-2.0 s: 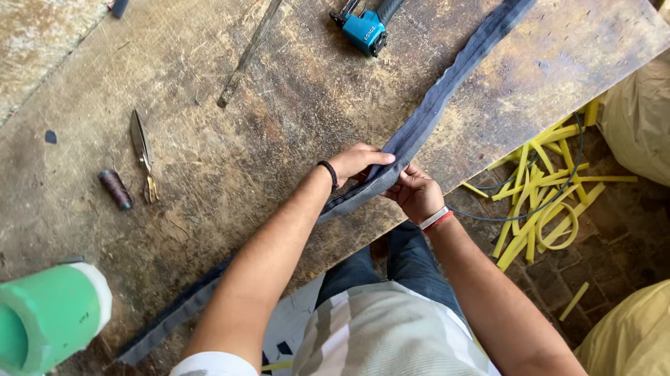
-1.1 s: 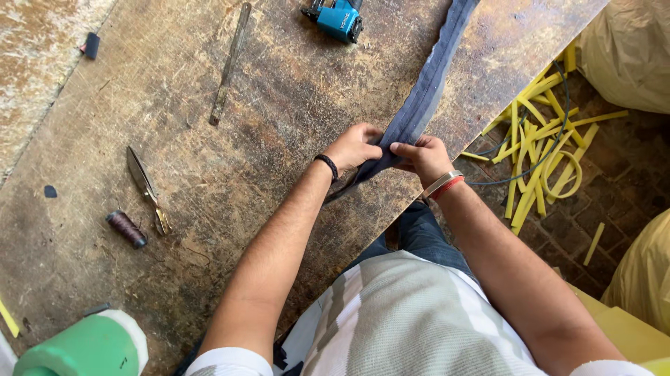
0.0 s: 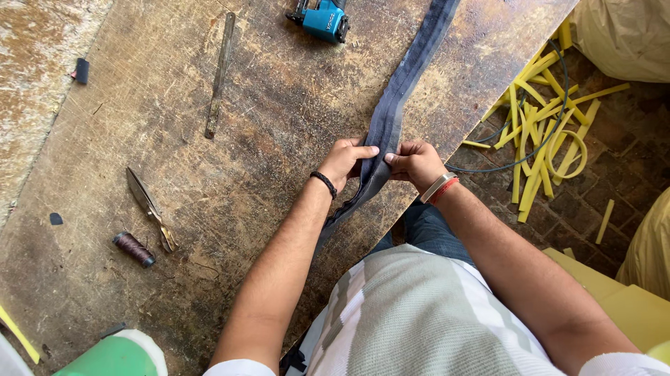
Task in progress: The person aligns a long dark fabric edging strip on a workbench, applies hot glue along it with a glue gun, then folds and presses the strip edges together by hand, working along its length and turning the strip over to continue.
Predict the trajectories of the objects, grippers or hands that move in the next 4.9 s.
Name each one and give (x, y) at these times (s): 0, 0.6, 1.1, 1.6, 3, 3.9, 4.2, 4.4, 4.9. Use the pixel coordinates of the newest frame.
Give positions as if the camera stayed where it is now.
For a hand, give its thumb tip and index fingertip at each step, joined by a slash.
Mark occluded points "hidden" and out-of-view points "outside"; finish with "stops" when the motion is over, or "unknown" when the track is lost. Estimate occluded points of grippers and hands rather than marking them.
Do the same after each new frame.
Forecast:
long dark blue-grey fabric strip: (385, 127) (394, 131) (397, 130) (393, 130) (380, 138) (379, 139) (380, 138) (381, 133) (373, 140)
left hand: (376, 149)/(380, 149) (385, 169)/(385, 165) (387, 182)/(385, 176) (385, 177)/(381, 173) (365, 175)/(361, 177) (370, 183)/(365, 181) (353, 206)/(353, 199) (348, 218)/(349, 205) (353, 184)/(356, 180)
right hand: (382, 152)/(378, 152) (387, 138)/(384, 142) (388, 139)/(386, 143) (378, 146)/(377, 149) (365, 158)/(365, 157) (365, 162)/(367, 163) (369, 157)/(369, 158) (370, 149)/(368, 149) (353, 173)/(353, 167)

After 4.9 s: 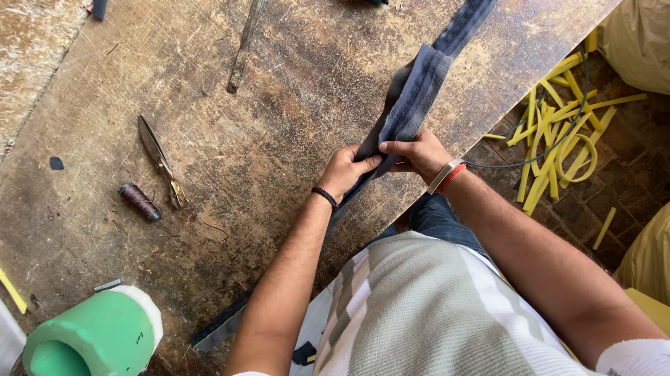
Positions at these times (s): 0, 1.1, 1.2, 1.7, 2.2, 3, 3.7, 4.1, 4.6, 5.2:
long dark blue-grey fabric strip: (407, 113) (414, 108) (415, 104) (402, 118) (404, 124) (388, 122) (378, 154) (373, 160) (375, 159) (387, 148)
left hand: (380, 158)/(382, 155) (376, 163)/(374, 156) (378, 161)/(376, 155) (371, 180)/(369, 176) (379, 194)/(376, 186) (361, 194)/(361, 180) (363, 213)/(363, 196) (363, 233)/(360, 216) (358, 234)/(352, 221) (353, 232)/(347, 223)
right hand: (385, 145)/(383, 140) (408, 117)/(402, 123) (404, 123)/(399, 129) (384, 146)/(383, 147) (381, 170)/(381, 167) (368, 154)/(366, 155) (377, 170)/(371, 170) (371, 175)/(367, 174) (367, 179)/(366, 179) (394, 111)/(386, 114)

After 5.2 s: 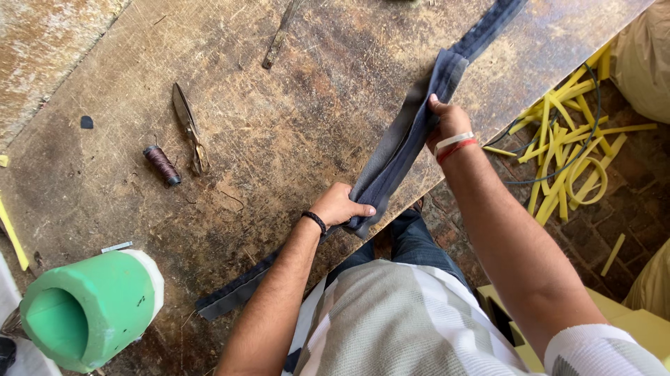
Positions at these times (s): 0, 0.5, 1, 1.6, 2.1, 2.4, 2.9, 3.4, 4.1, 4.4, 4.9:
long dark blue-grey fabric strip: (415, 131) (395, 142) (394, 145) (382, 144) (387, 147) (388, 146) (392, 147) (388, 145) (387, 150) (386, 151) (383, 154)
left hand: (372, 213)/(365, 206) (379, 197)/(375, 191) (349, 219)/(345, 209) (329, 224)/(329, 194) (373, 180)/(378, 167) (377, 178)/(379, 175) (382, 205)/(374, 198) (376, 222)/(367, 209) (364, 202)/(363, 201) stops
right hand: (425, 93)/(417, 96) (379, 172)/(377, 172) (383, 159)/(382, 160) (379, 150)/(372, 148) (378, 158)/(373, 158) (377, 156)/(375, 153) (385, 150)/(383, 146) (386, 146)/(385, 142) (366, 177)/(365, 173) (368, 171)/(367, 168) (357, 188)/(362, 180)

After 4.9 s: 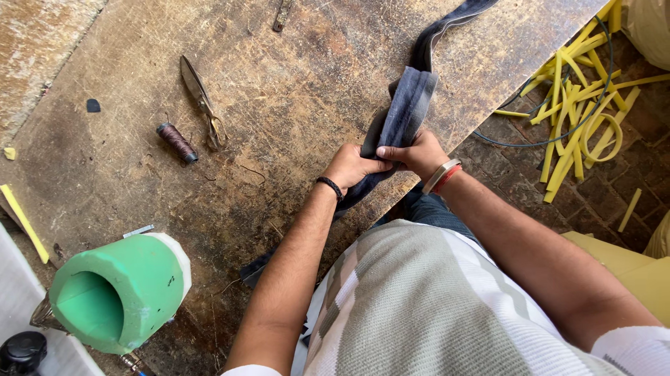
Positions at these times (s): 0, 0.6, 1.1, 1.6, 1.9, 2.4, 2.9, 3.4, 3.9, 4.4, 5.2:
long dark blue-grey fabric strip: (406, 109) (411, 101) (411, 100) (394, 98) (385, 101) (368, 106) (373, 105) (369, 108) (368, 106) (361, 105) (363, 105)
left hand: (389, 164)/(386, 159) (384, 171)/(383, 168) (375, 172)/(373, 173) (377, 168)/(375, 165) (372, 170)/(373, 167) (370, 171)/(366, 166) (371, 180)/(371, 174) (368, 176)/(370, 173) (372, 188)/(369, 180) (370, 178)/(365, 172) (366, 185)/(363, 178)
right hand: (382, 146)/(385, 138) (390, 128)/(390, 126) (384, 138)/(385, 133) (373, 146)/(373, 143) (372, 142)/(372, 140) (360, 151)/(360, 144) (361, 137)/(360, 131) (359, 151)/(362, 146) (358, 142)/(359, 136) (353, 161)/(357, 157) (355, 147)/(360, 143)

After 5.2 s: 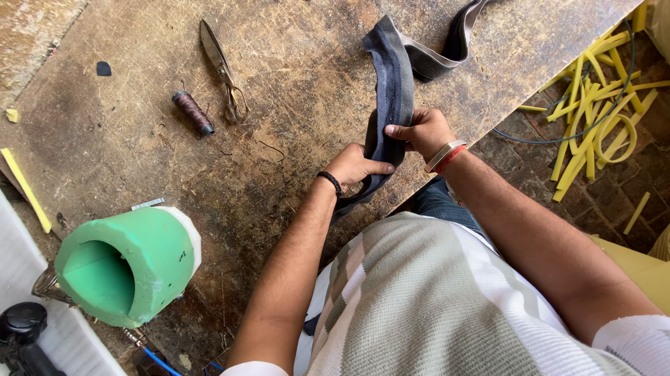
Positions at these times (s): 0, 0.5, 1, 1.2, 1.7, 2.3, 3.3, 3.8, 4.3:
long dark blue-grey fabric strip: (394, 84) (393, 82) (397, 80) (397, 81) (397, 81) (403, 76) (395, 73) (400, 69) (385, 71)
left hand: (389, 170)/(385, 163) (380, 157)/(382, 158) (386, 153)/(386, 157) (384, 157)/(381, 160) (377, 157)/(378, 157) (380, 152)/(380, 156) (385, 161)/(384, 162) (386, 178)/(385, 167) (383, 167)/(384, 162)
right hand: (384, 127)/(387, 124) (380, 132)/(381, 128) (383, 121)/(385, 118) (383, 120)/(383, 116) (377, 127)/(380, 121) (382, 115)/(383, 109) (381, 123)/(383, 122) (382, 117)/(385, 116) (377, 141)/(380, 138)

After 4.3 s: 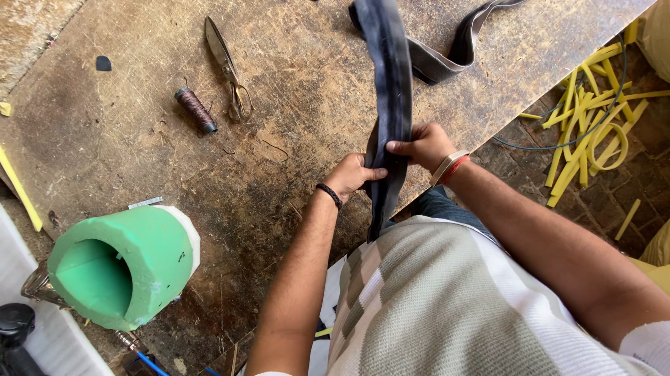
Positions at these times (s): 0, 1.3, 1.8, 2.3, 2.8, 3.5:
long dark blue-grey fabric strip: (394, 75) (405, 85) (402, 79) (403, 79) (411, 79) (402, 65)
left hand: (388, 171)/(389, 166) (397, 172)/(394, 164) (391, 171)/(388, 167) (398, 178)/(392, 174) (401, 189)/(391, 183) (352, 184)/(343, 181)
right hand: (384, 145)/(386, 142) (390, 128)/(390, 126) (383, 140)/(386, 140) (383, 135)/(386, 135) (395, 117)/(397, 119) (367, 121)/(362, 128)

